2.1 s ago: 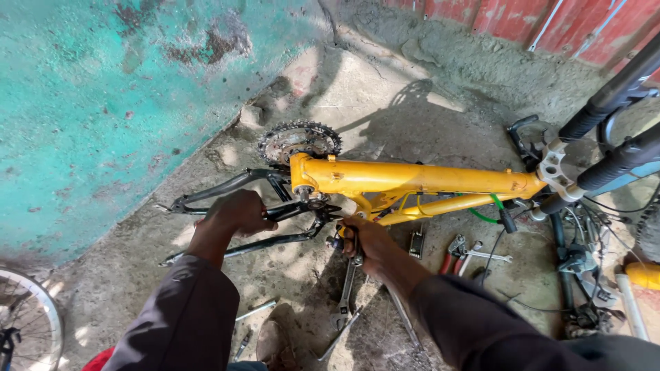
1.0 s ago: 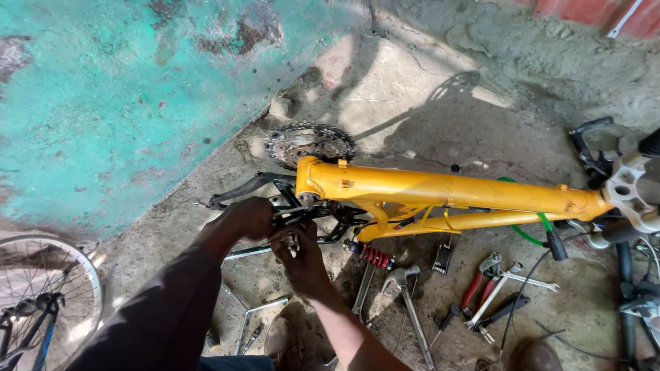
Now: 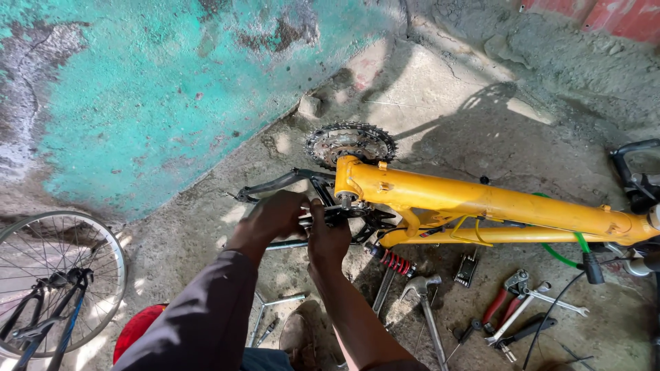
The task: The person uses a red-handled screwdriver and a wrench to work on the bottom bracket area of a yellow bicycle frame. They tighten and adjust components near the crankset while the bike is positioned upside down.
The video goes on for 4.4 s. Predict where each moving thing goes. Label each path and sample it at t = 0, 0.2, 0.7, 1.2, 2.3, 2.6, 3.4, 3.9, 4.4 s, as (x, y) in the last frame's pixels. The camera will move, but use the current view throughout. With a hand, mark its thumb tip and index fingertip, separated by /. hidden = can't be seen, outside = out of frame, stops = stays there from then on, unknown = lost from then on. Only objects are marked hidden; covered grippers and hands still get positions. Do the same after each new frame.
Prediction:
red-handled screwdriver: hidden (285, 215) (279, 213) stops
folding hex key multi-tool: hidden hidden hidden (349, 278) (371, 245) (373, 245) (388, 243) (386, 250) (363, 245)
left hand: (307, 229)/(304, 208) (278, 197)/(269, 189) (252, 191)/(267, 213) (263, 193)/(263, 206) (258, 196)/(261, 207) (258, 194)/(260, 206) (257, 194)/(258, 206) (258, 194)/(260, 206) (260, 198)/(259, 209)
right hand: (312, 197)/(319, 210) (310, 197)/(319, 211) (312, 191)/(317, 208) (352, 262)/(349, 263) (378, 211)/(381, 215) (380, 210)/(383, 215) (379, 211)/(380, 210) (380, 206)/(379, 217) (381, 205)/(376, 217)

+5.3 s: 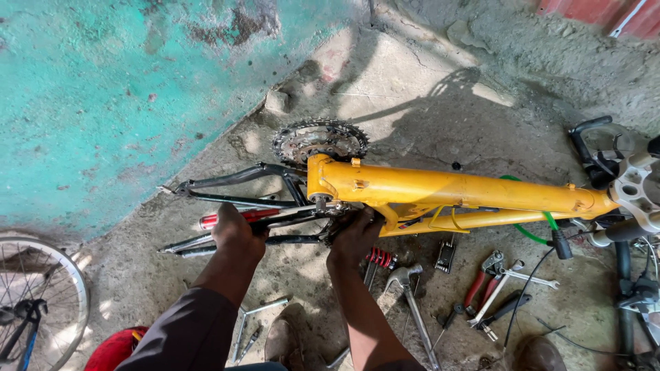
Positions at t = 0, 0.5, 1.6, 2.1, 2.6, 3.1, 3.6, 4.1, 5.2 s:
folding hex key multi-tool: (340, 229) (353, 244) (370, 255) (352, 248) (358, 217) (363, 218) (366, 245) (356, 237) (356, 218)
right hand: (369, 205)/(366, 201) (353, 213)/(354, 217) (358, 212)/(357, 215) (354, 209)/(362, 222) (353, 208)/(368, 205) (353, 214)/(362, 209) (361, 208)/(357, 214) (357, 203)/(359, 205) (349, 220)/(353, 215)

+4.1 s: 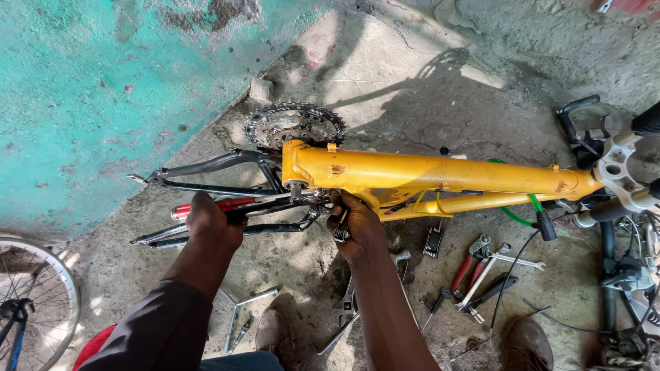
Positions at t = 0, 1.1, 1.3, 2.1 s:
folding hex key multi-tool: (341, 227) (342, 208) (341, 202) (357, 209)
right hand: (342, 192)/(344, 194) (335, 209)/(338, 205) (331, 206)/(345, 195) (344, 208)/(349, 199)

